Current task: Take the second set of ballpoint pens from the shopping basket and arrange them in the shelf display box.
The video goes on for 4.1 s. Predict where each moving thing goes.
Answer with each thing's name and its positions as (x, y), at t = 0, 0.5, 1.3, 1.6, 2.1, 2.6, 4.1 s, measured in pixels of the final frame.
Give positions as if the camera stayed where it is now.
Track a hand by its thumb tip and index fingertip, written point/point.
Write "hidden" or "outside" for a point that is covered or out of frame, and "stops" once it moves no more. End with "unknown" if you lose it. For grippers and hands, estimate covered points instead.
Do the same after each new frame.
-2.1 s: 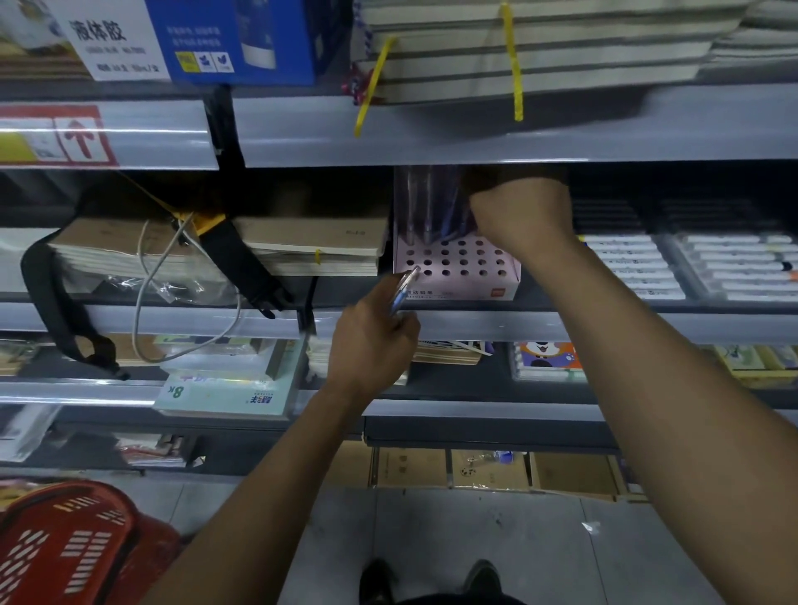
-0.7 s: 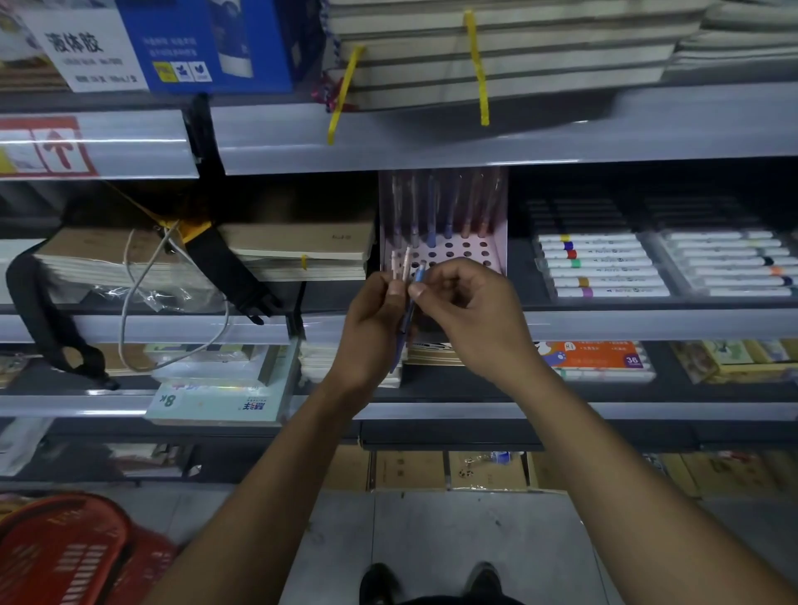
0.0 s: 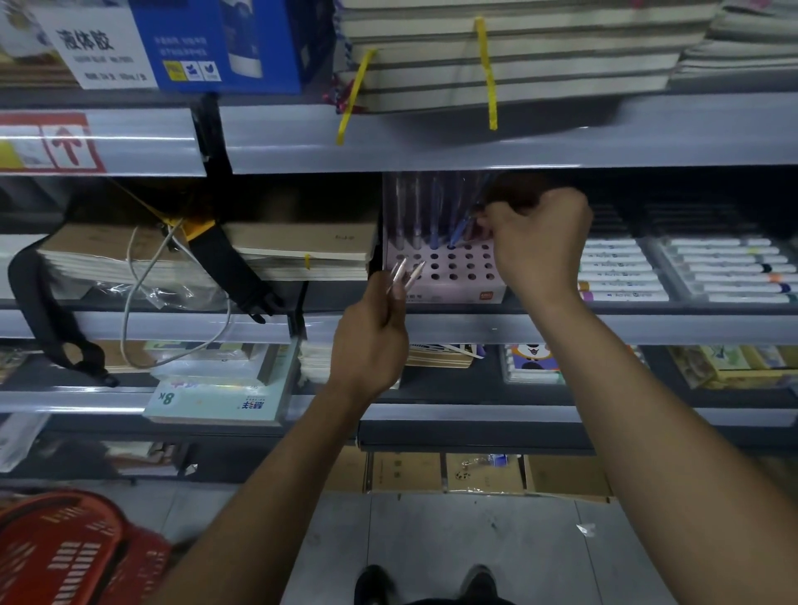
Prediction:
bunch of ballpoint pens: (404, 277) (405, 282) (414, 268) (421, 261) (421, 289) (420, 287) hidden
pink ballpoint pen: hidden hidden (428, 270) (453, 263) (489, 221) (475, 224) hidden
left hand: (397, 281)/(403, 278) (395, 286)/(402, 278) (410, 286)/(413, 280) (416, 283)/(431, 273) (416, 305)/(421, 284) (412, 302)/(418, 284) (431, 299)/(446, 273)
right hand: (494, 212)/(502, 224) (470, 217)/(465, 231) (441, 279)/(439, 275) (462, 267)/(460, 262) (516, 207)/(519, 230) (496, 208)/(496, 225) (498, 237)/(498, 231)

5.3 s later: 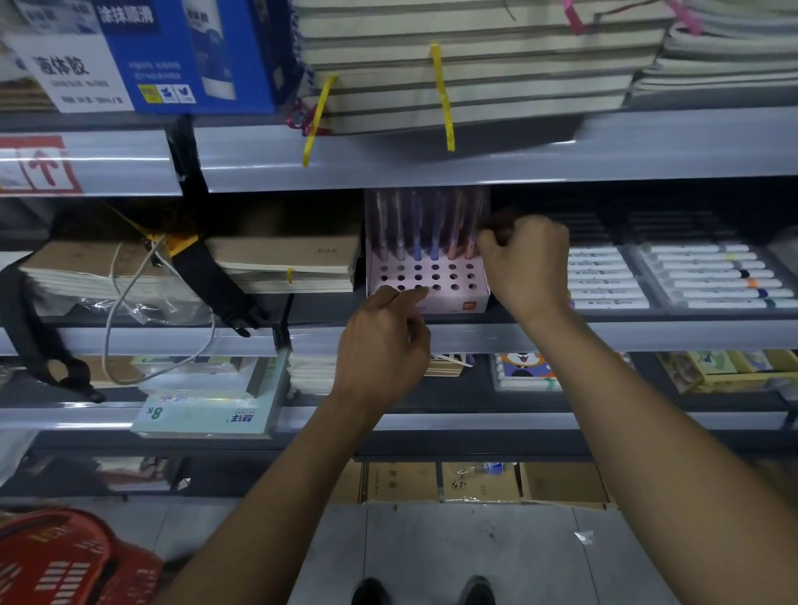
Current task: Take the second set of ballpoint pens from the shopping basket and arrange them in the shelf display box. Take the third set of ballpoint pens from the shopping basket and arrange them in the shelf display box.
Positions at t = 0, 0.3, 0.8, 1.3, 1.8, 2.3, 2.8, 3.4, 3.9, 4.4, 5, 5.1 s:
bunch of pink and blue ballpoint pens: hidden hidden hidden hidden hidden (148, 591) (148, 591) (148, 591) outside outside stops
left hand: (412, 316)/(424, 288) (391, 326)/(399, 314) (268, 453)/(268, 438) outside outside outside outside outside outside outside stops
right hand: (487, 230)/(488, 246) (467, 277)/(467, 277) (327, 421)/(330, 407) (103, 570)/(117, 540) outside outside outside outside outside outside (113, 603)/(125, 600) (118, 599)/(131, 592)

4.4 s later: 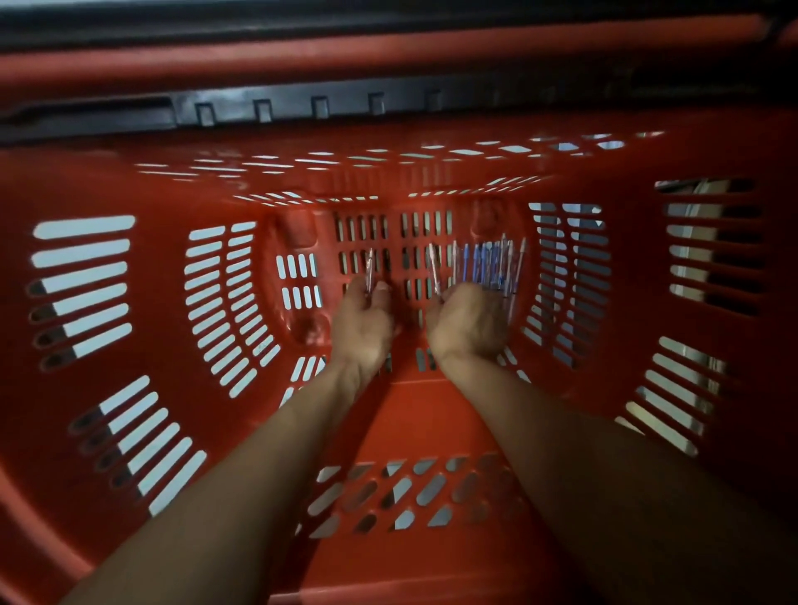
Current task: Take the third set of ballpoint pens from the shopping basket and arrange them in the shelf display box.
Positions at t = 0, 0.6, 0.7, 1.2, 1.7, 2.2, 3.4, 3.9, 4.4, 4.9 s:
blue ballpoint pen: hidden hidden hidden hidden hidden (473, 263) (594, 371) hidden hidden hidden
left hand: (381, 282)/(389, 292) (371, 280)/(385, 294) (375, 279)/(388, 296) (402, 275)/(406, 304) (386, 278)/(394, 292) (404, 276)/(402, 303) (515, 421)/(508, 455) unknown
right hand: (437, 290)/(444, 302) (449, 286)/(455, 303) (453, 283)/(463, 296) (410, 317)/(407, 329) (462, 289)/(473, 298) (436, 303)/(432, 307) (568, 438)/(638, 447) unknown

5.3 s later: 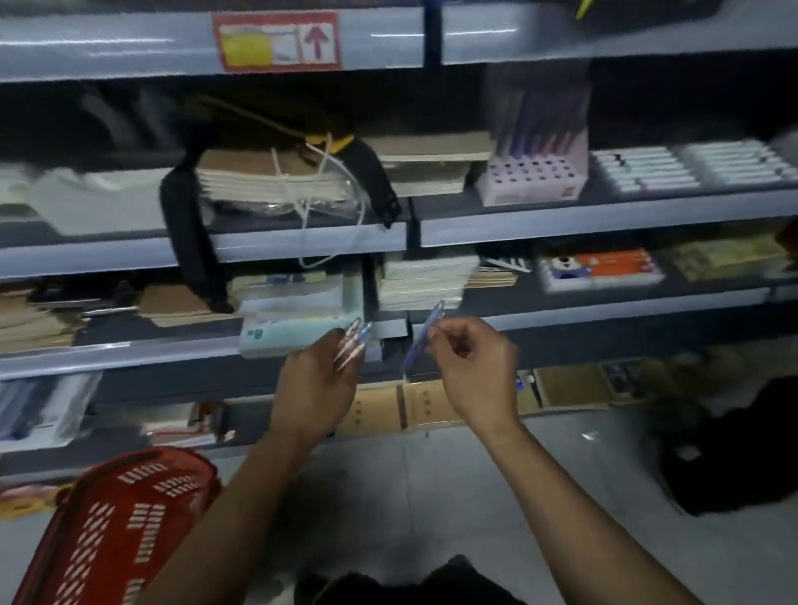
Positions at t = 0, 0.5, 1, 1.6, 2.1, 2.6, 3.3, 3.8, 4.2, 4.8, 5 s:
bunch of pink and blue ballpoint pens: (352, 346) (495, 270) (518, 206) (518, 201) (509, 182) (509, 179) (512, 185) (515, 189) (515, 182) (522, 175) (528, 179)
blue ballpoint pen: (423, 338) (546, 265) (576, 160) (537, 136) (529, 138) hidden hidden hidden hidden hidden hidden
blue ballpoint pen: hidden hidden hidden hidden (519, 175) (520, 186) (586, 118) (559, 136) (550, 135) hidden hidden
left hand: (358, 344)/(355, 354) (499, 271)/(492, 281) (517, 207)/(519, 198) (516, 207)/(516, 173) (533, 181)/(513, 191) (514, 168)/(524, 195) (524, 176)/(514, 191) (528, 181)/(512, 191) (531, 175)/(519, 190) (527, 185)/(536, 191) (543, 179)/(539, 191)
right hand: (430, 332)/(433, 330) (564, 257)/(562, 254) (595, 155)/(592, 151) (558, 122)/(562, 139) (547, 134)/(543, 138) (527, 171)/(526, 172) (614, 97)/(604, 110) (572, 113)/(575, 138) (566, 120)/(558, 135) (550, 177)/(545, 181) (549, 176)/(549, 179)

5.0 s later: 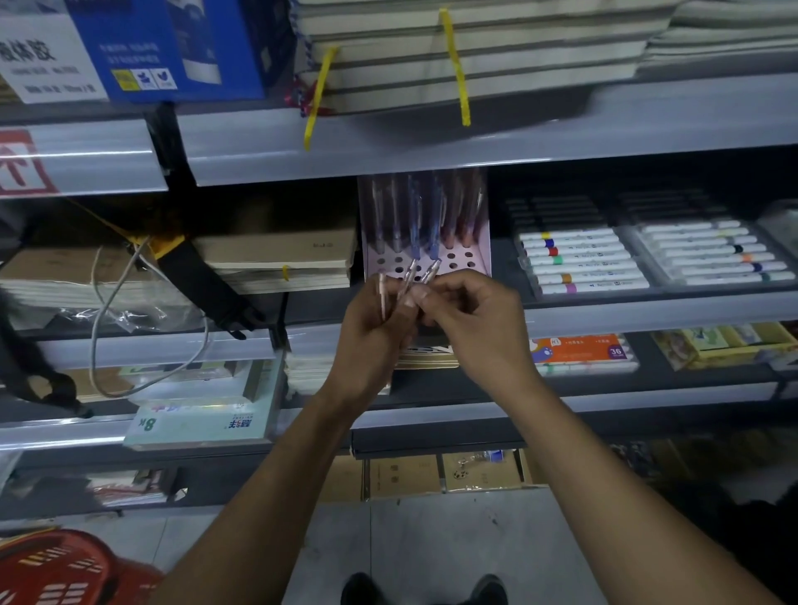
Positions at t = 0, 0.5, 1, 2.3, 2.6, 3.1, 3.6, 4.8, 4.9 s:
bunch of pink and blue ballpoint pens: (397, 289) (403, 277) (412, 288) (398, 291) (409, 304) (411, 298) (412, 305) hidden hidden
pink ballpoint pen: (428, 276) (442, 270) (481, 218) hidden hidden hidden hidden hidden hidden
pink ballpoint pen: hidden hidden hidden (422, 274) (446, 275) (484, 241) (493, 210) hidden hidden
left hand: (413, 292)/(414, 303) (413, 279)/(420, 281) (408, 293)/(405, 281) (407, 303)/(416, 285) (422, 297)/(436, 292) (407, 298)/(419, 276) (405, 311)/(420, 282) (454, 331)/(452, 313) (461, 344)/(458, 319)
right hand: (417, 291)/(422, 291) (449, 271)/(438, 266) (501, 201)/(497, 206) (427, 283)/(428, 286) (445, 289)/(442, 286) (504, 228)/(499, 228) (516, 203)/(513, 218) (434, 301)/(439, 301) (437, 300)/(441, 300)

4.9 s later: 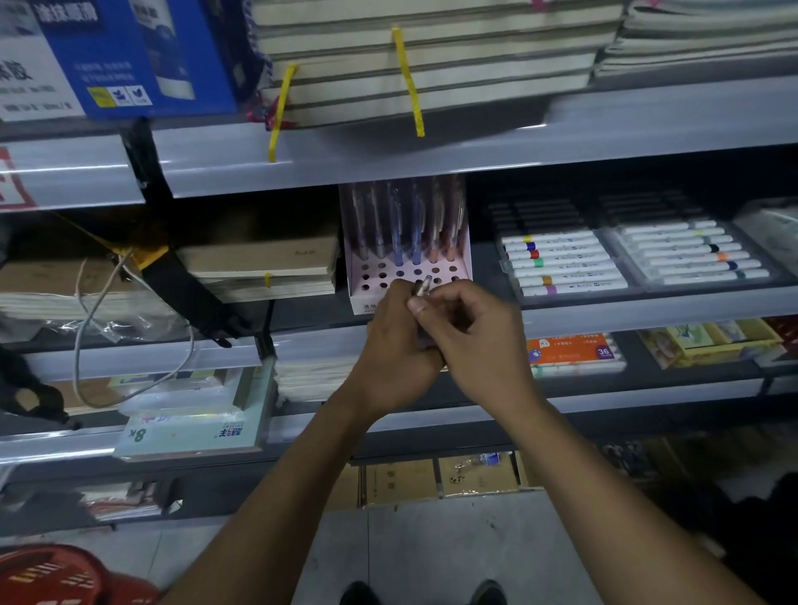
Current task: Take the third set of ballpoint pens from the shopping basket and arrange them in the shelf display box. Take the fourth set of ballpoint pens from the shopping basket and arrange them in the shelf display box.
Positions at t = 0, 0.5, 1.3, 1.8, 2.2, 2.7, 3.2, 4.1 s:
pink ballpoint pen: (424, 288) (455, 263) (441, 246) hidden hidden hidden hidden hidden
left hand: (443, 347)/(439, 322) (412, 335)/(415, 283) (404, 334)/(411, 286) (387, 345)/(393, 313) (306, 426)/(303, 401) outside/(64, 585) outside outside
right hand: (416, 304)/(420, 304) (476, 239)/(473, 240) (448, 214)/(451, 225) (453, 278)/(454, 269) (360, 396)/(360, 378) (167, 534)/(171, 509) outside outside

